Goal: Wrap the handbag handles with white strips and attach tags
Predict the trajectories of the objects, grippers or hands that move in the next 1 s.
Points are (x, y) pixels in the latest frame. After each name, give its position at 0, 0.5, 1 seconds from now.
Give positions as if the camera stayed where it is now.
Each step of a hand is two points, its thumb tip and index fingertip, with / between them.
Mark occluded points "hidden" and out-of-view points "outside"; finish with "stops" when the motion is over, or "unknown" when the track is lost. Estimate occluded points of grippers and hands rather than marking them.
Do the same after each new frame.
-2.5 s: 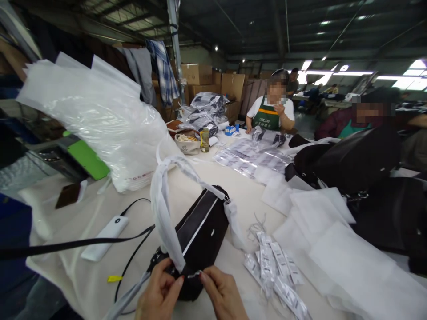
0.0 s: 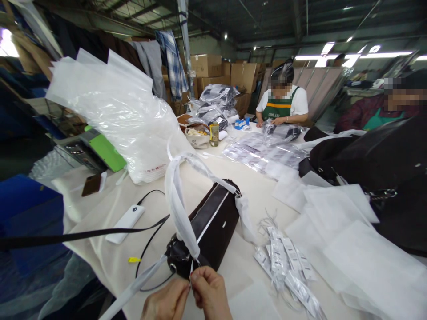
white hang tag with string: (191, 273) (196, 273) (202, 276)
right hand: (192, 272)/(193, 282) (198, 273)/(199, 286) (203, 283)/(210, 278)

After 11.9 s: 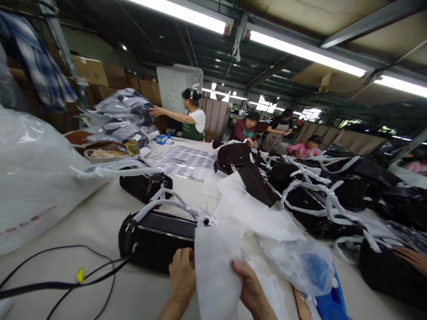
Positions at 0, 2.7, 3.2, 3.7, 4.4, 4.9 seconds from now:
white foam wrapping sheet: (218, 269) (201, 301) (196, 289) (196, 292) (191, 291) (187, 296)
right hand: (234, 265)/(226, 257) (211, 310)/(205, 287) (198, 295)/(191, 288) (201, 291)/(194, 286) (197, 289)/(192, 291) (192, 288)/(193, 277)

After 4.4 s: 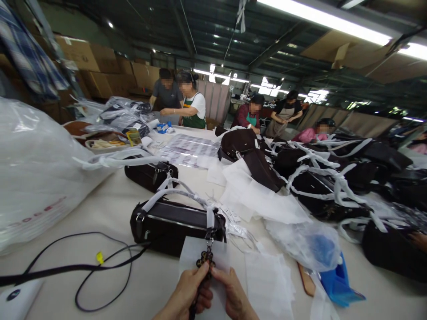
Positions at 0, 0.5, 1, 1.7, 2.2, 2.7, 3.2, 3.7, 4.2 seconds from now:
white foam wrapping sheet: (206, 271) (203, 275) (203, 280) (207, 279) (206, 273) (212, 275) stops
left hand: (207, 256)/(209, 282) (192, 276)/(191, 292) (200, 260)/(207, 257) (212, 256)/(214, 257) (212, 251)/(211, 252) (214, 252)/(213, 252) (213, 260)/(211, 253) (213, 258)/(212, 250) (216, 260)/(216, 254)
right hand: (211, 269)/(207, 271) (207, 268)/(206, 259) (207, 268)/(205, 258) (204, 266)/(203, 258) (208, 264)/(205, 260) (211, 244)/(211, 247) (210, 249)/(212, 254) (209, 247)/(212, 251) (218, 256)/(213, 250)

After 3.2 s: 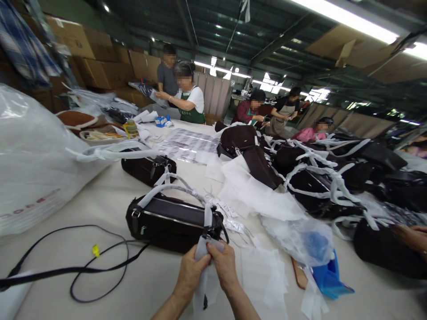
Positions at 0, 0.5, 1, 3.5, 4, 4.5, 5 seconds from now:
right hand: (208, 244)/(209, 248) (206, 242)/(209, 245) (215, 251)/(211, 245) (340, 282)/(338, 285) (339, 306)/(333, 311) (254, 271)/(253, 280) (205, 242)/(208, 252)

